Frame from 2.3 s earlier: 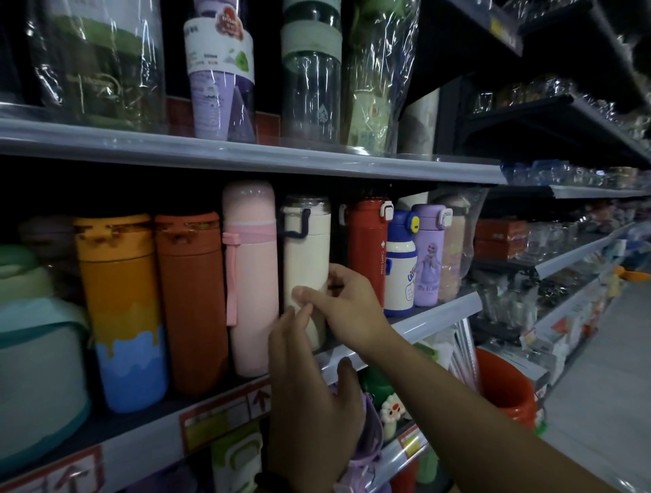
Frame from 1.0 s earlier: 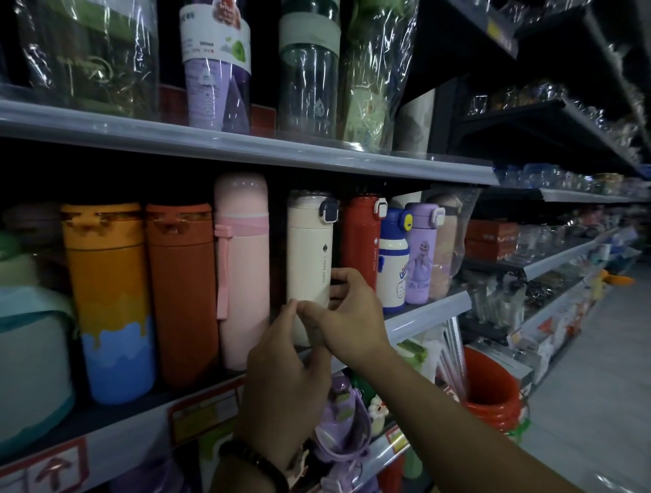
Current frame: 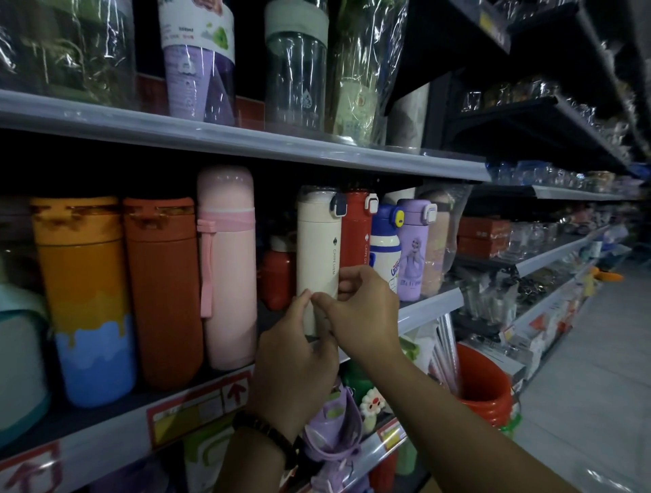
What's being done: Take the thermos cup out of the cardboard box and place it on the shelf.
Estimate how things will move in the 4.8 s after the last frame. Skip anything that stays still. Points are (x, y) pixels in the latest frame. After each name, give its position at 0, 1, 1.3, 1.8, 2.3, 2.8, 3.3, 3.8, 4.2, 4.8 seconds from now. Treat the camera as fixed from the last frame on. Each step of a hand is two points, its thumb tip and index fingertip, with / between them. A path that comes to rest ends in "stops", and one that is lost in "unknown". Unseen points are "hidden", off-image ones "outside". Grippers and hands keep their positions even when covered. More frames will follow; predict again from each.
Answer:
tall pink thermos: (228, 267) (230, 264) (230, 263) (242, 265) (256, 265) (257, 265) (263, 263) (275, 262) (275, 262) (268, 260)
left hand: (328, 317)/(310, 280) (283, 346)/(257, 289) (284, 360)/(250, 294) (294, 364)/(236, 299) (291, 371)/(249, 310) (285, 378)/(241, 299) (289, 372)/(246, 306) (305, 368)/(267, 307) (306, 376)/(272, 312) (223, 373)/(206, 330)
right hand: (317, 292)/(337, 275) (247, 278)/(249, 264) (256, 278)/(235, 271) (254, 277)/(256, 270) (252, 298)/(270, 280) (259, 311)/(277, 290) (255, 315)/(280, 291) (266, 315)/(294, 294) (272, 314)/(296, 296) (230, 297)/(229, 283)

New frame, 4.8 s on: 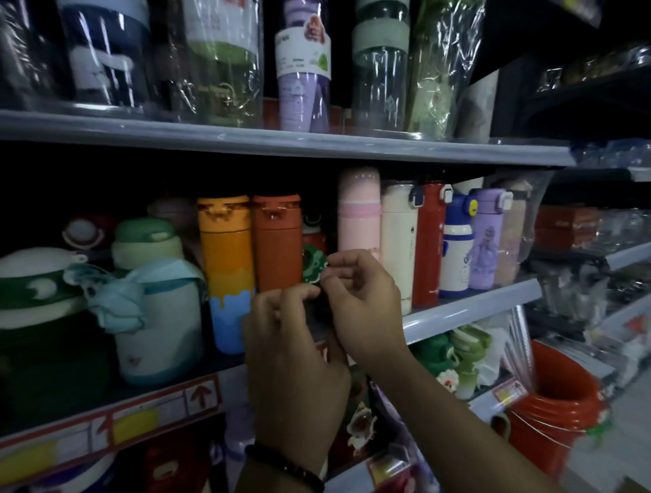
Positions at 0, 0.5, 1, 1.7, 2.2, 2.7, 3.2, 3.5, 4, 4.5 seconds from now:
rust-orange thermos: (278, 262) (277, 263) (287, 261) (308, 262) (318, 261) (302, 263) stops
orange and blue thermos: (228, 274) (228, 274) (228, 274) (228, 274) (228, 274) (228, 274) (229, 272) (229, 272) (237, 273) (246, 273)
left hand: (330, 333)/(319, 297) (320, 349)/(282, 290) (337, 360)/(288, 288) (355, 347)/(302, 276) (366, 351)/(310, 272) (327, 353)/(284, 283) (279, 360)/(232, 290) (273, 351)/(216, 286) (269, 361)/(215, 292) (290, 352)/(217, 295)
right hand: (330, 275)/(329, 263) (293, 272)/(288, 265) (295, 280)/(302, 269) (318, 292)/(328, 264) (325, 291)/(340, 272) (300, 279)/(297, 267) (251, 273)/(260, 258) (242, 282)/(239, 271) (242, 300)/(256, 280) (259, 312)/(272, 282)

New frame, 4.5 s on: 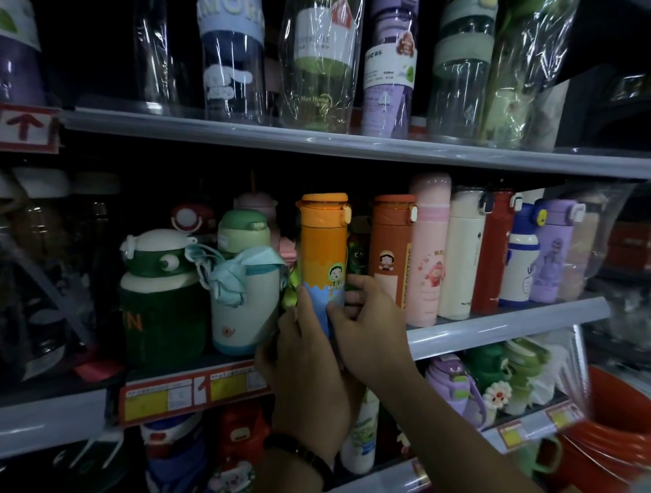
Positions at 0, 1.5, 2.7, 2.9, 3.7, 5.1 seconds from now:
orange and blue thermos: (323, 264) (354, 262) stops
mint green kids' bottle with strap: (246, 283) (246, 283) (251, 279) (254, 281) (278, 278) (283, 274)
left hand: (364, 340)/(299, 282) (359, 344)/(338, 294) (285, 352)/(221, 281) (281, 349)/(218, 278) (307, 353)/(265, 278) (312, 299)/(269, 265)
right hand: (333, 301)/(344, 275) (350, 307)/(352, 289) (263, 266)/(274, 247) (255, 270)/(276, 266) (273, 288)/(292, 281) (315, 298)/(307, 286)

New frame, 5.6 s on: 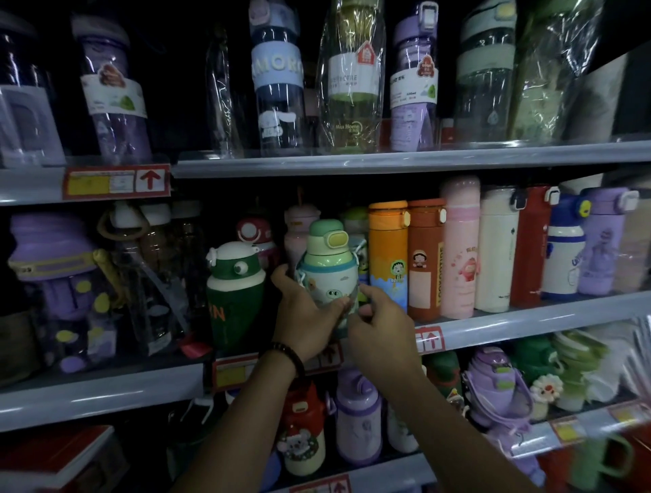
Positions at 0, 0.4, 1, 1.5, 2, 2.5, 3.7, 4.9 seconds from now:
dark green bottle with white lid: (238, 299) (238, 299) (238, 299) (238, 299) (237, 291) (243, 294) (263, 296) (266, 295)
left hand: (344, 301)/(298, 267) (348, 298)/(309, 275) (357, 295)/(319, 271) (334, 306)/(306, 277) (244, 314)/(209, 288) (256, 328)/(229, 284) (264, 314)/(241, 296) (268, 333)/(239, 303)
right hand: (359, 312)/(352, 284) (355, 315)/(354, 290) (360, 322)/(355, 297) (361, 316)/(365, 290) (301, 311)/(302, 292) (252, 333)/(252, 296) (268, 325)/(272, 298) (266, 331)/(271, 299)

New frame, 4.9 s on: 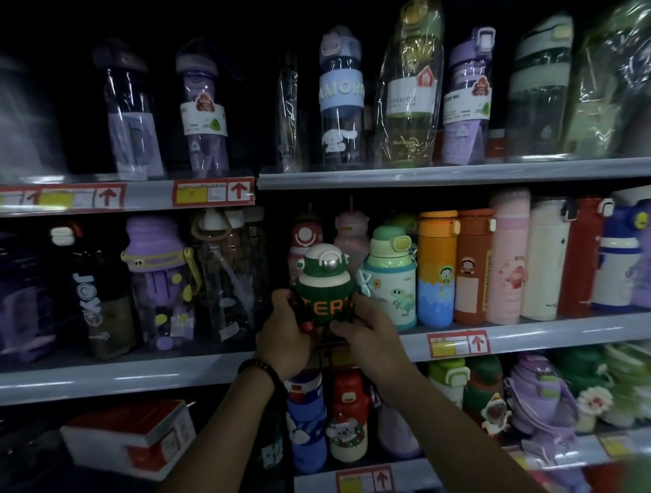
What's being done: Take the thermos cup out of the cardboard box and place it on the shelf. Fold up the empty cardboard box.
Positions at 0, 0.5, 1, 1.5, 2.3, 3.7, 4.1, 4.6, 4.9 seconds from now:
left hand: (325, 328)/(300, 299) (318, 314)/(300, 294) (328, 320)/(321, 304) (465, 315)/(462, 303) outside outside outside outside outside
right hand: (330, 324)/(329, 297) (350, 324)/(359, 306) (370, 311)/(375, 299) (485, 319)/(495, 296) outside outside unknown

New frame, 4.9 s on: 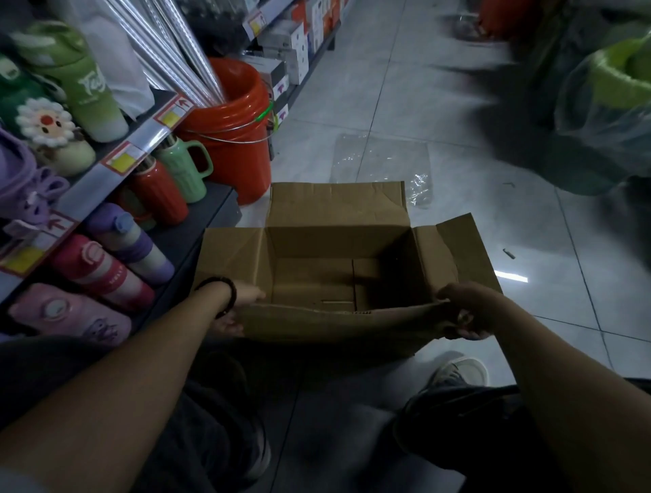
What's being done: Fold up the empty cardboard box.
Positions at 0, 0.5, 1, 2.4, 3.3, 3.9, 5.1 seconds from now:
brown cardboard box: (341, 276) (341, 275) (338, 286) (341, 273) (336, 257) (336, 261) (340, 258)
left hand: (266, 300)/(246, 316) (245, 289)/(243, 304) (212, 280)/(187, 318) (269, 304)/(264, 315) (288, 291)/(261, 248) (327, 310)/(300, 278) (329, 293)/(295, 280)
right hand: (436, 303)/(452, 324) (468, 288)/(484, 314) (498, 268)/(480, 288) (416, 307)/(436, 313) (397, 275)/(434, 257) (389, 273)/(395, 272) (418, 176)/(401, 191)

